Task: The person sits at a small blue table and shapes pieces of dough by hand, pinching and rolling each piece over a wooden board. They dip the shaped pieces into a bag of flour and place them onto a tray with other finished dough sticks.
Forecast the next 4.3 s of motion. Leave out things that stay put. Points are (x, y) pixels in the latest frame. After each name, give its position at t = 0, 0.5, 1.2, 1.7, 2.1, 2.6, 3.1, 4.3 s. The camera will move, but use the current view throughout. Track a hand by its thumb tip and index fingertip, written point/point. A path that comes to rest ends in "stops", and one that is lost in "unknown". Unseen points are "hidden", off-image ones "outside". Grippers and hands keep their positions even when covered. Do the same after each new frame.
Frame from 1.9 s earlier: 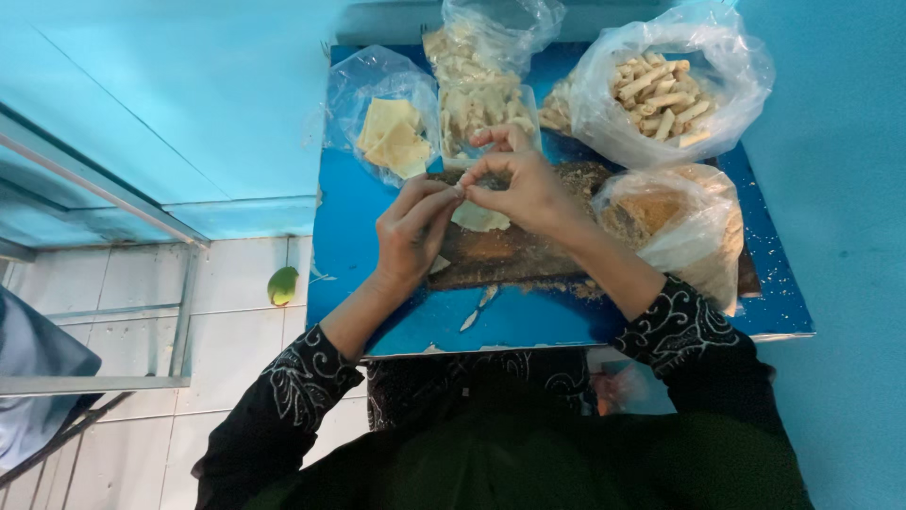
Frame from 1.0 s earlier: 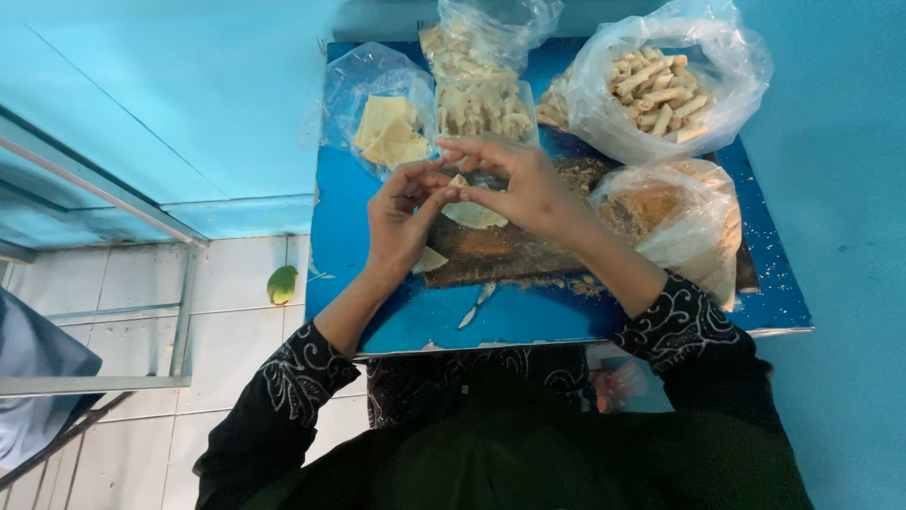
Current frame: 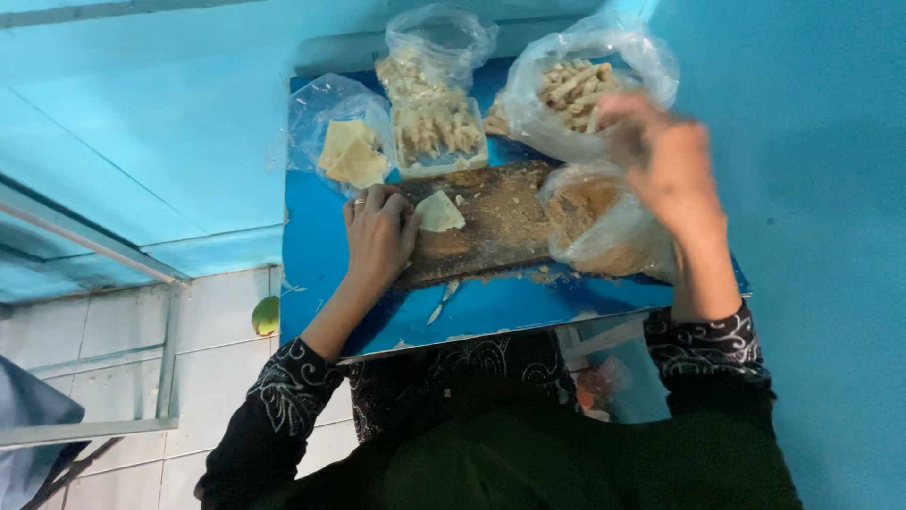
thin pale dough wrapper: (439, 213) (449, 211) (463, 234) (451, 234) (461, 232) (457, 229) (455, 226) (462, 239)
left hand: (418, 217)/(405, 214) (428, 192)/(430, 184) (439, 241)/(438, 235) (431, 233)/(427, 222) (450, 233)/(448, 213) (451, 233)/(448, 231) (448, 237)/(441, 231) (447, 247)/(459, 224)
right hand: (624, 148)/(607, 109) (587, 199)/(583, 188) (546, 193)/(548, 164) (463, 230)/(455, 205) (483, 225)/(493, 218) (475, 228)/(473, 217) (471, 238)/(476, 227) (471, 251)/(475, 242)

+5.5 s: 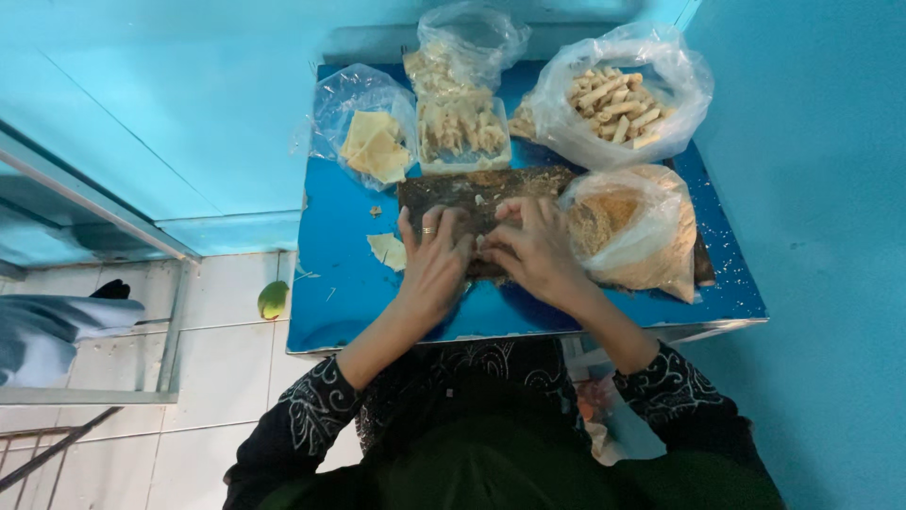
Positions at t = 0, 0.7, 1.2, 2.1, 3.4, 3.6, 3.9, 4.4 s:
thin pale dough wrapper: (480, 245) (474, 236) (475, 241) (424, 226) (455, 241) (462, 235) (458, 234) (539, 141)
left hand: (463, 257)/(468, 242) (443, 236)/(437, 221) (466, 255)/(471, 225) (406, 230)/(410, 225) (444, 249)/(452, 234) (446, 244)/(457, 235) (438, 246)/(451, 238) (430, 226)/(430, 204)
right hand: (488, 253)/(490, 240) (480, 231)/(492, 224) (489, 245)/(490, 234) (465, 169)/(462, 139) (487, 234)/(464, 235) (478, 240)/(469, 241) (491, 238)/(478, 232) (562, 140)/(559, 109)

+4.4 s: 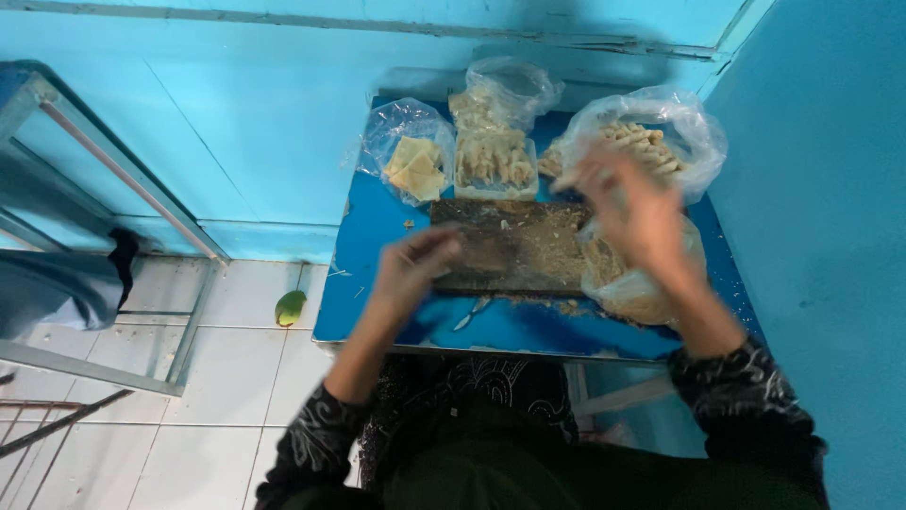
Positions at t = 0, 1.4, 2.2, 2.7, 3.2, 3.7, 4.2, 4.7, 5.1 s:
stack of dough wrappers: (415, 169) (460, 249) (477, 251) (473, 263) (426, 278) (449, 292) (456, 282) (470, 289) (471, 288)
thin pale dough wrapper: hidden hidden hidden hidden (524, 205) (480, 244) stops
left hand: (454, 247)/(456, 228) (449, 238)/(441, 229) (464, 256)/(469, 246) (454, 265)/(465, 264) (401, 279)/(418, 279) (432, 284)/(446, 285) (466, 292)/(458, 273) (455, 290)/(463, 284) (478, 294)/(470, 270)
right hand: (585, 182)/(586, 154) (466, 262)/(460, 185) (487, 256)/(499, 181) (492, 268)/(490, 237) (532, 208)/(537, 191) (475, 318)/(459, 281) (478, 300)/(475, 281) (490, 289)/(487, 275) (499, 294)/(492, 284)

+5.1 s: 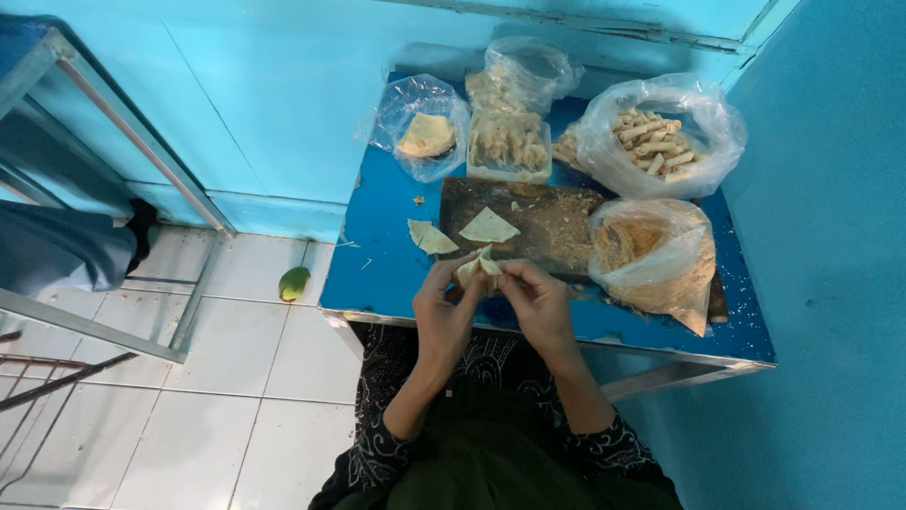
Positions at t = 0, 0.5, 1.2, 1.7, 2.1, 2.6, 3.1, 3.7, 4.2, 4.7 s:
stack of dough wrappers: (477, 269) (471, 272) (428, 269) (397, 267) stops
thin pale dough wrapper: hidden (500, 270) (492, 239) stops
left hand: (483, 276)/(477, 252) (477, 273)/(467, 249) (424, 259)/(418, 238) (485, 267)/(490, 241) (487, 270)/(491, 244) (486, 272)/(490, 243) (484, 277)/(489, 245) (473, 274)/(482, 242) (463, 258)/(467, 230) (465, 247)/(461, 248)
right hand: (503, 279)/(497, 268) (509, 272)/(501, 264) (492, 250)/(487, 240) (518, 236)/(504, 204) (543, 180)/(534, 176) (524, 184)/(525, 172) (528, 242)/(493, 223) (572, 209)/(548, 168) (638, 258)/(620, 204) (632, 239)/(633, 190)

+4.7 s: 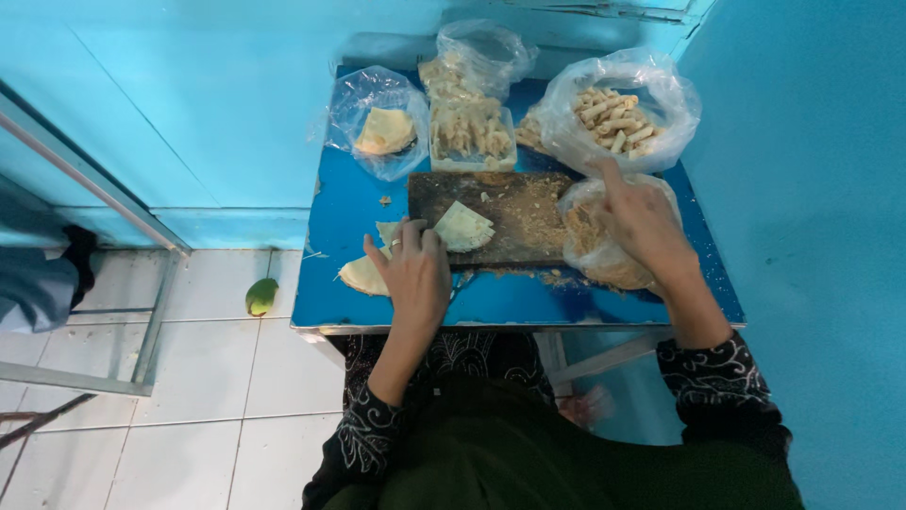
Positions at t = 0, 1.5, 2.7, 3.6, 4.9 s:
left hand: (437, 242)/(433, 243) (435, 243)/(440, 229) (436, 240)/(438, 227) (451, 236)/(451, 223) (451, 234)/(448, 228)
right hand: (600, 216)/(597, 168) (604, 226)/(591, 199) (468, 230)/(465, 203) (483, 226)/(481, 217) (461, 228)/(463, 216)

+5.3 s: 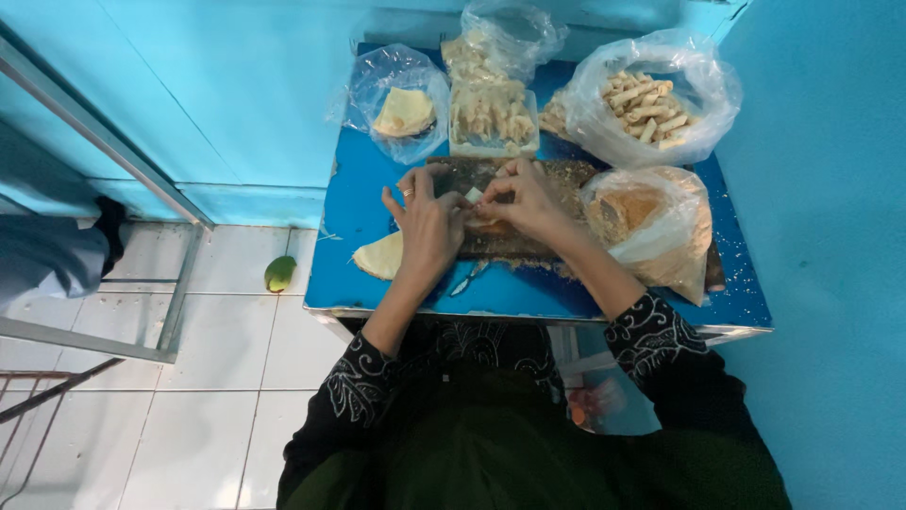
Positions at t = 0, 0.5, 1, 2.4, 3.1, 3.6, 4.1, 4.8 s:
left hand: (465, 218)/(463, 208) (463, 209)/(463, 203) (465, 210)/(463, 188) (445, 211)/(459, 185) (446, 205)/(450, 180) (451, 205)/(450, 182) (468, 194)/(473, 171) (463, 213)/(459, 207)
right hand: (479, 213)/(486, 204) (482, 208)/(486, 204) (483, 211)/(493, 203) (625, 196)/(624, 182) (617, 193)/(621, 174) (470, 202)/(465, 189) (495, 203)/(506, 198) (486, 204)/(483, 197)

